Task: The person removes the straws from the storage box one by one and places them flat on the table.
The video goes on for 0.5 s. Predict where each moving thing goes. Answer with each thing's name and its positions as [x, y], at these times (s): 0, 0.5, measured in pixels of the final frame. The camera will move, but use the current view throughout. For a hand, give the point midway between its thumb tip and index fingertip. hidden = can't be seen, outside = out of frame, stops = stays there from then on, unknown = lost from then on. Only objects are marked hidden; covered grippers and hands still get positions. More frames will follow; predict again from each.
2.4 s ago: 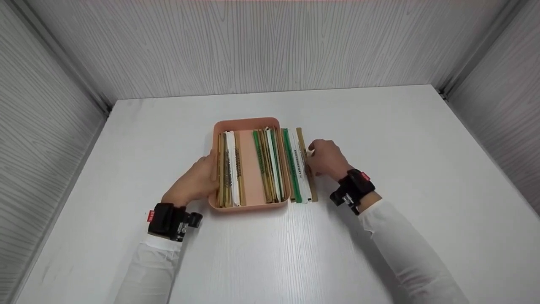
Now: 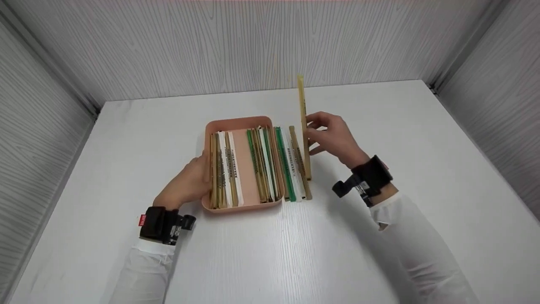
brown paper-wrapped straw: [305, 127] [311, 161]
right hand: [297, 124] [306, 152]

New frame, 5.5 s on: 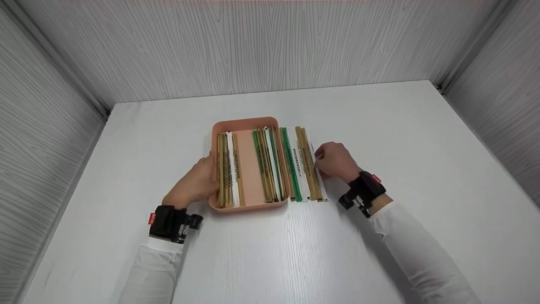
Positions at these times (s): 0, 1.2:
right hand: [314, 157] [236, 161]

